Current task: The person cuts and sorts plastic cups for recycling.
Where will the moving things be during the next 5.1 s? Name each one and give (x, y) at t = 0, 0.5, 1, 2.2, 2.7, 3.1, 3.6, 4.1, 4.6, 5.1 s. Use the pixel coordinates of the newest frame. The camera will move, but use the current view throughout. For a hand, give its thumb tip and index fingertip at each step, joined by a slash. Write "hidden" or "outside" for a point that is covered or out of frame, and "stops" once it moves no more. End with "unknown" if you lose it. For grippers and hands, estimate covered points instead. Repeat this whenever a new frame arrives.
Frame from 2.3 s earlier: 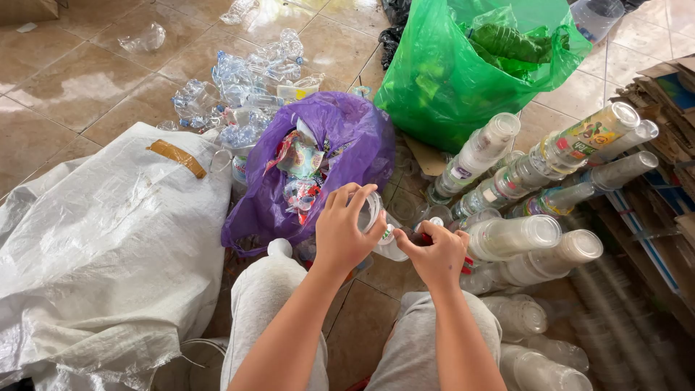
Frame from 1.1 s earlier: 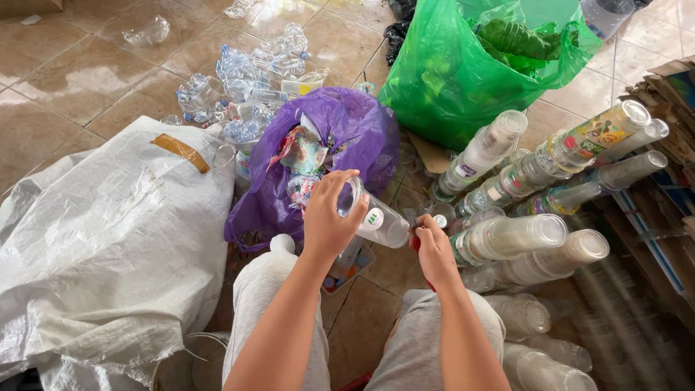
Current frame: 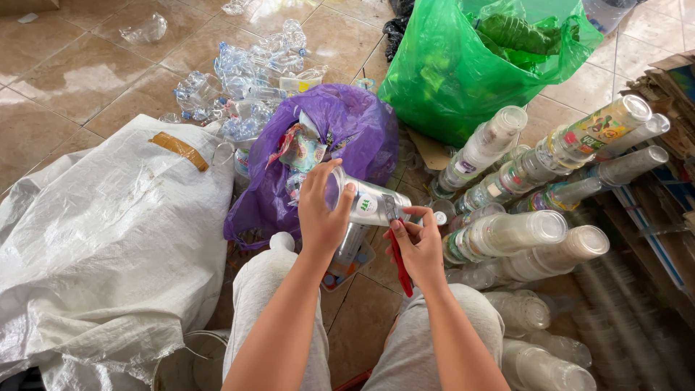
clear plastic cup with round white sticker: (370, 203) (375, 199) (376, 199) (376, 195) (376, 194) (374, 193) (374, 191) (368, 183) (369, 190) (376, 197)
red utility knife: (399, 252) (390, 254) (390, 255) (390, 254) (390, 254) (389, 254) (388, 254) (384, 256) (395, 249) (390, 246)
left hand: (352, 183)/(342, 161) (358, 189)/(346, 164) (355, 187)/(344, 164) (353, 186)/(342, 163) (352, 184)/(340, 163) (351, 184)/(339, 162) (350, 183)/(335, 162) (345, 180)/(327, 161) (350, 181)/(333, 158) (359, 184)/(347, 160)
right hand: (396, 221)/(403, 213) (392, 222)/(397, 226) (392, 222)/(397, 225) (392, 221)/(398, 225) (391, 221)/(397, 224) (391, 222)/(397, 224) (389, 222)/(396, 226) (381, 226)/(390, 229) (397, 221)/(406, 216) (391, 221)/(397, 213)

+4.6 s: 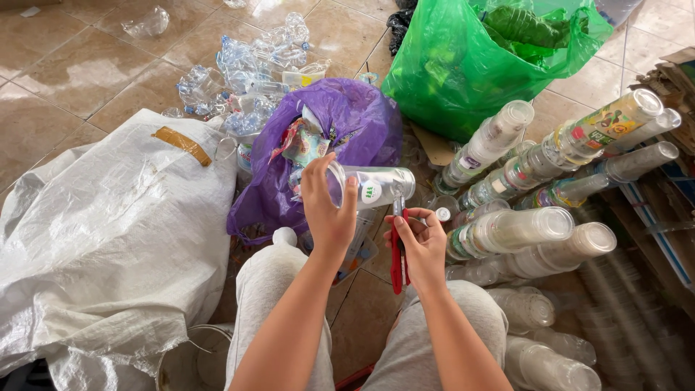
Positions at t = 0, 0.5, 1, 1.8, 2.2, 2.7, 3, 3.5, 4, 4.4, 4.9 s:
clear plastic cup with round white sticker: (371, 186) (378, 194) (375, 196) (371, 197) (372, 196) (374, 197) (374, 196) (375, 194) (356, 175) (393, 182) (394, 185)
red utility knife: (397, 245) (393, 242) (392, 247) (391, 246) (392, 247) (394, 246) (394, 246) (393, 246) (401, 241) (409, 235) (407, 233)
left hand: (353, 177)/(336, 153) (362, 180)/(349, 156) (355, 178)/(345, 154) (350, 176)/(340, 154) (349, 177)/(339, 154) (351, 178)/(340, 155) (350, 178)/(338, 155) (350, 179)/(338, 158) (331, 169)/(310, 152) (369, 185)/(345, 164) (371, 185)/(352, 163)
right hand: (400, 218)/(408, 212) (393, 217)/(400, 209) (390, 221)/(396, 213) (386, 223)/(392, 215) (386, 224)/(393, 216) (389, 223)/(395, 215) (388, 222)/(394, 214) (390, 223)/(396, 215) (404, 219)/(411, 208) (411, 212)/(421, 202) (407, 212)/(416, 203)

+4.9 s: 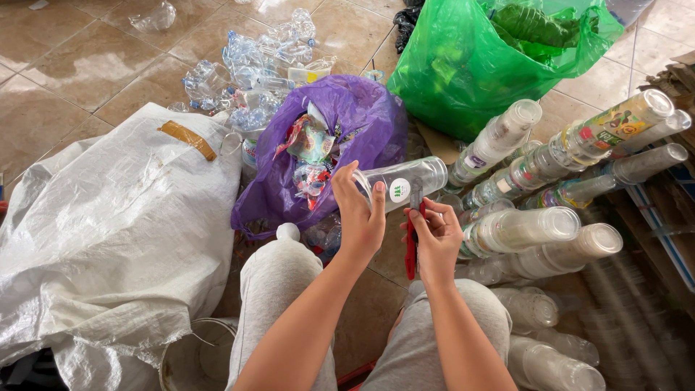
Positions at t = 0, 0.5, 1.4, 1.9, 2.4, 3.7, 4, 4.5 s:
clear plastic cup with round white sticker: (401, 182) (393, 184) (392, 180) (397, 179) (395, 180) (390, 173) stops
red utility knife: (413, 231) (403, 237) (410, 236) (411, 232) (404, 237) (400, 236) stops
left hand: (379, 183)/(359, 161) (370, 182)/(352, 163) (369, 182)/(350, 166) (368, 183)/(353, 168) (369, 184)/(351, 169) (358, 195)/(341, 179) (356, 196)/(339, 181) (352, 198)/(336, 183)
right hand: (413, 210)/(422, 201) (403, 213)/(410, 204) (411, 212)/(420, 203) (408, 215)/(417, 202) (403, 217)/(411, 203) (399, 219)/(407, 206) stops

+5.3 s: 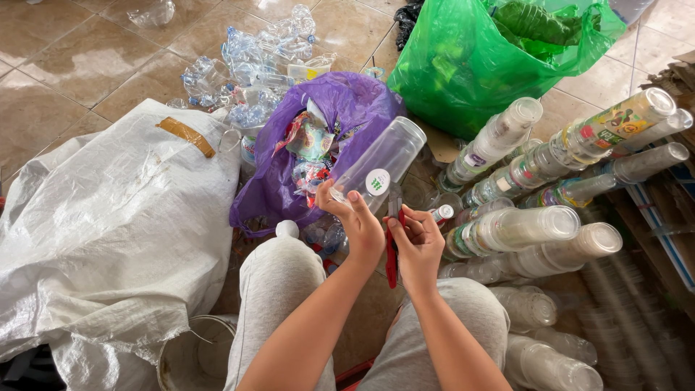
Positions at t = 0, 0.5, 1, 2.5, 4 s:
clear plastic cup with round white sticker: (379, 167) (386, 191) (365, 235) (368, 234) (374, 200)
red utility knife: (392, 239) (413, 231) (409, 231) (403, 235) (406, 245)
left hand: (352, 193)/(334, 181) (365, 169)/(352, 150) (364, 198)/(367, 179) (370, 194)/(372, 177) (365, 175)/(356, 154)
right hand: (392, 221)/(401, 210) (415, 213)/(426, 203) (395, 231)/(398, 220) (393, 233)/(391, 223) (400, 220)/(402, 211)

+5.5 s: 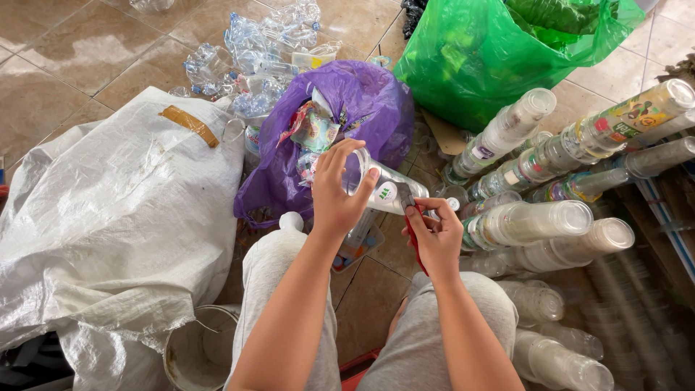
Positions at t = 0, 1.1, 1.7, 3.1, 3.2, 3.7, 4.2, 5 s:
left hand: (377, 167)/(365, 144) (368, 162)/(356, 142) (364, 162)/(353, 142) stops

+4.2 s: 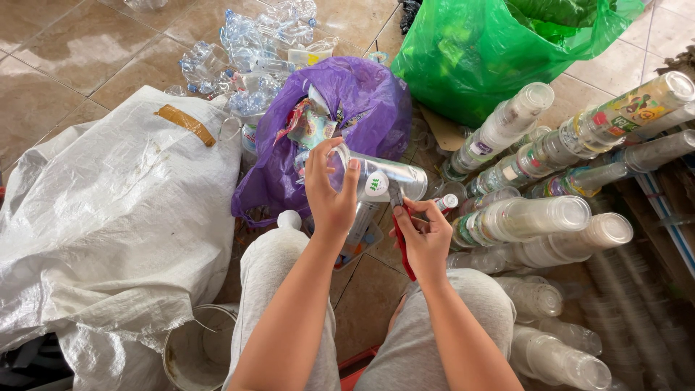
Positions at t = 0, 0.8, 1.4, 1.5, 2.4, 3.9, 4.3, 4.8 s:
left hand: (355, 159)/(343, 141) (356, 157)/(345, 138) (356, 157)/(344, 138) (356, 157)/(345, 138) (354, 156)/(343, 137) (370, 164)/(357, 144) (375, 168)/(363, 147) (365, 164)/(355, 142)

